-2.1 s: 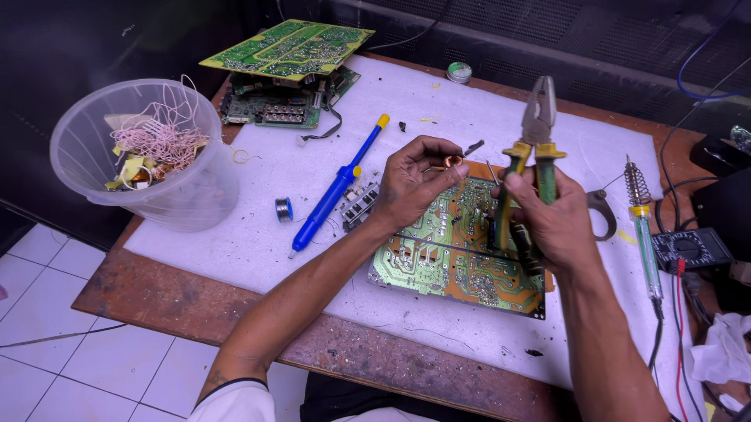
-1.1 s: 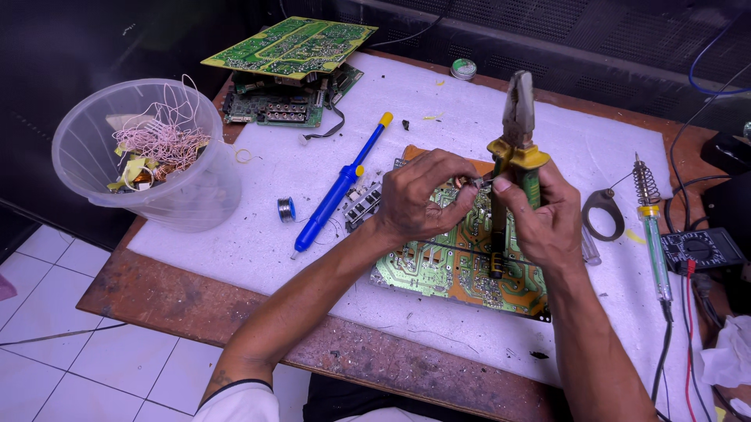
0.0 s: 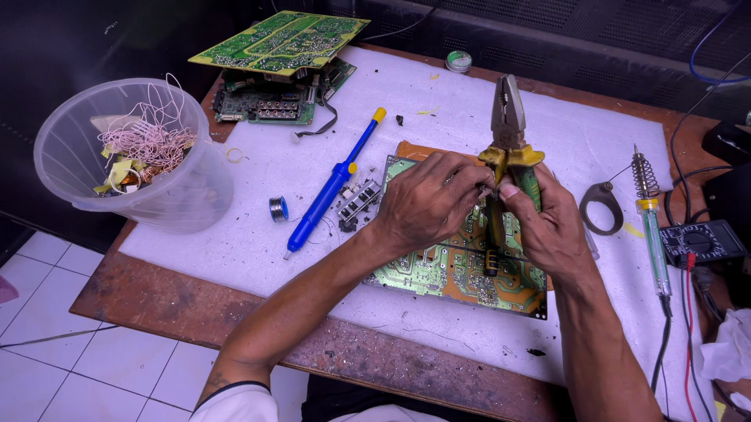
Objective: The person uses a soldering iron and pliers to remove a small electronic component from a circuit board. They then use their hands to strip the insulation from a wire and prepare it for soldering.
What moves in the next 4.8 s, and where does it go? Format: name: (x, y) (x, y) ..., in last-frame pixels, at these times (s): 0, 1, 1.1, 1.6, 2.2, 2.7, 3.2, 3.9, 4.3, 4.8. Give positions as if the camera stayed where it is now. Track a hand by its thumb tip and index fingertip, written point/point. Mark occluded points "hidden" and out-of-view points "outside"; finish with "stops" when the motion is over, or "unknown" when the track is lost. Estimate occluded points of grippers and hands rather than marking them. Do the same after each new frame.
pliers with yellow-green handles: (509, 157) (512, 153) (526, 146) (537, 155) (506, 163) (507, 164) (511, 161) (526, 182) (530, 183) (525, 203)
small copper wire coil component: (487, 188) (482, 188) (476, 191) (434, 143) (470, 178) (476, 191) (477, 190) (478, 204) (479, 195) (449, 168)
left hand: (482, 187)/(491, 174) (479, 187)/(480, 174) (482, 193)/(477, 185) (450, 151)/(453, 140) (478, 178)/(480, 161) (478, 192)/(481, 178) (482, 188)/(484, 182) (486, 202)/(483, 192) (480, 194)/(483, 190) (465, 171)/(470, 171)
right hand: (504, 180)/(498, 195) (499, 179)/(492, 183) (513, 178)/(505, 185) (517, 182)/(517, 185) (475, 196)/(491, 183) (489, 199)/(489, 202) (495, 192)/(491, 198) (499, 194)/(514, 183) (503, 192)/(515, 183) (508, 239)/(507, 211)

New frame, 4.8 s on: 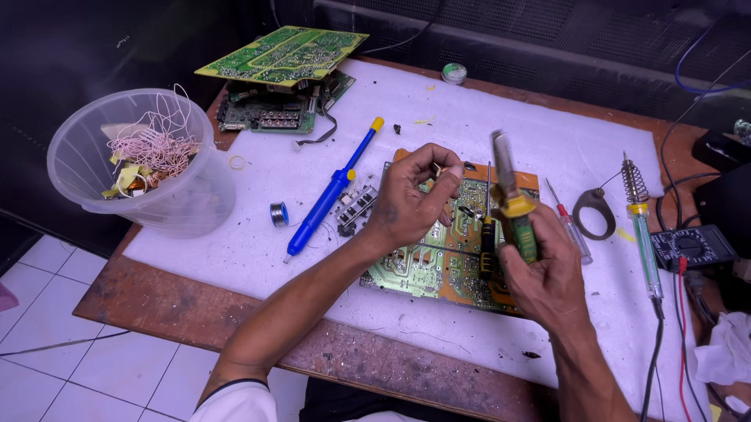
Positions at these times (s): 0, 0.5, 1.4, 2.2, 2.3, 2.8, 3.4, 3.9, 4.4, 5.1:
pliers with yellow-green handles: (514, 204) (505, 212) (504, 220) (523, 221) (518, 225) (573, 237) (560, 275) stops
small copper wire coil component: (441, 171) (451, 166) (458, 180) hidden hidden hidden hidden hidden hidden hidden
left hand: (456, 174)/(461, 174) (447, 160)/(452, 163) (462, 176)/(471, 176) (437, 183)/(458, 177) (449, 199)/(456, 185) (451, 202)/(453, 193) (409, 202)/(409, 198) (417, 195)/(415, 185) (417, 195)/(421, 189) (340, 205)/(354, 187)
right hand: (499, 239)/(497, 212) (507, 244)/(512, 220) (497, 260)/(488, 243) (539, 257)/(522, 226) (536, 265)/(526, 232) (562, 259)/(573, 250) (466, 223)/(457, 198) (455, 215)/(453, 207) (432, 196)/(433, 177) (422, 197)/(421, 186)

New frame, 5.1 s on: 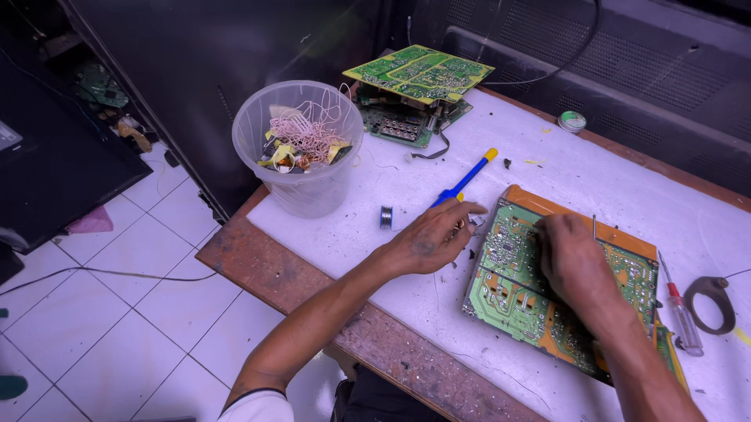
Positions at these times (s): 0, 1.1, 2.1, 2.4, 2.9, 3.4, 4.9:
small copper wire coil component: hidden (532, 187) (648, 245) (652, 228) (666, 236) (685, 237) (675, 231)
left hand: (470, 226)/(484, 212) (526, 196)/(538, 158) (644, 253)/(658, 233) (642, 235)/(653, 215) (668, 251)/(690, 222) (691, 247)/(734, 203) (669, 244)/(687, 216)
right hand: (541, 238)/(541, 227) (543, 185)/(545, 171) (663, 256)/(666, 241) (676, 236)/(679, 219) (677, 245)/(678, 230) (690, 241)/(682, 233) (692, 254)/(692, 252)

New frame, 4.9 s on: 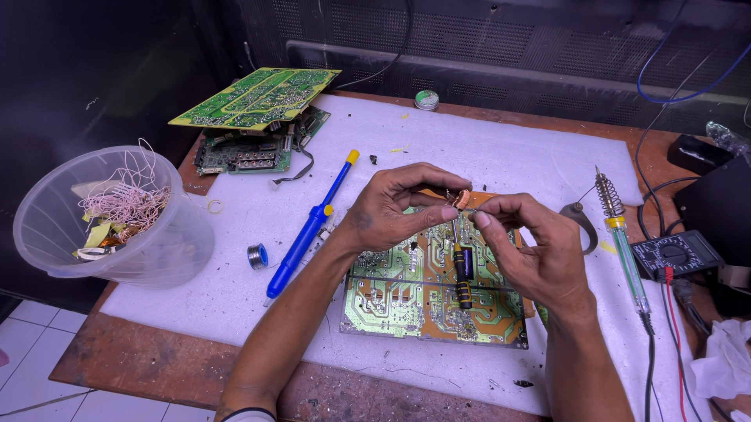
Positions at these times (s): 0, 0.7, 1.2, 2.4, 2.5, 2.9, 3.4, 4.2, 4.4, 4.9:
small copper wire coil component: (461, 199) (465, 206) (467, 218) (456, 181) (461, 181) (465, 190) (464, 214) (465, 217) (458, 201) (452, 188)
left hand: (457, 215)/(463, 183) (459, 218)/(472, 175) (458, 224)/(460, 156) (445, 187)/(456, 163) (449, 189)/(458, 162) (455, 196)/(462, 157) (455, 221)/(467, 165) (454, 230)/(471, 176) (447, 210)/(466, 169) (442, 195)/(455, 180)
right hand: (484, 215)/(483, 213) (493, 206)/(492, 184) (482, 216)/(480, 211) (496, 197)/(505, 197) (498, 197)/(504, 199) (465, 208)/(469, 202) (485, 216)/(477, 192) (497, 191)/(485, 191) (502, 196)/(491, 184) (473, 229)/(477, 187)

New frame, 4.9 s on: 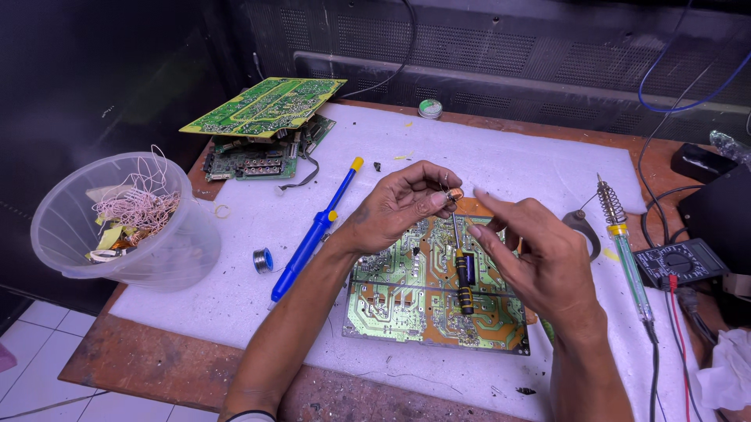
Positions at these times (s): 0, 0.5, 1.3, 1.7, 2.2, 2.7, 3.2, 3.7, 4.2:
small copper wire coil component: (454, 193) (466, 202) (468, 220) (463, 225) (445, 184) (448, 184) (466, 200) (455, 214) (463, 252)
left hand: (444, 199)/(457, 185) (457, 217)/(468, 185) (462, 234)/(471, 180) (458, 235)/(472, 207) (437, 190)/(455, 176) (440, 188)/(452, 170) (457, 210)/(470, 187) (451, 225)/(460, 180) (461, 260)/(466, 244)
right hand: (474, 233)/(478, 192) (471, 216)/(472, 220) (489, 207)/(478, 210) (489, 208)/(498, 233) (501, 204)/(494, 177) (463, 221)/(459, 207) (465, 209)/(471, 203) (471, 215)/(467, 206) (489, 269)/(483, 267)

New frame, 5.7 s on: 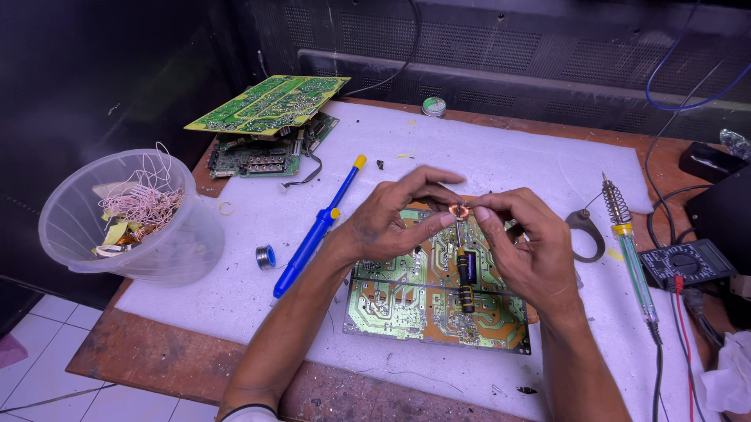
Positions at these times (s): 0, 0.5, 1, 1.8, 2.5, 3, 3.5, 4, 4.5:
small copper wire coil component: (460, 212) (460, 216) (460, 209) (451, 198) (464, 208) (459, 207) (463, 212) (473, 204) (474, 209)
left hand: (452, 219)/(463, 176) (452, 224)/(459, 180) (454, 221)/(471, 193) (448, 210)/(460, 188) (465, 225)/(464, 182) (458, 220)/(465, 203) (463, 227)/(467, 201) (469, 225)/(472, 206) (469, 218)/(462, 211)
right hand: (478, 209)/(473, 197) (475, 222)/(468, 209) (492, 210)/(491, 199) (590, 197)/(595, 180) (483, 222)/(483, 196) (469, 225)/(469, 208) (476, 213)/(475, 208) (487, 210)/(482, 203) (486, 218)/(484, 191)

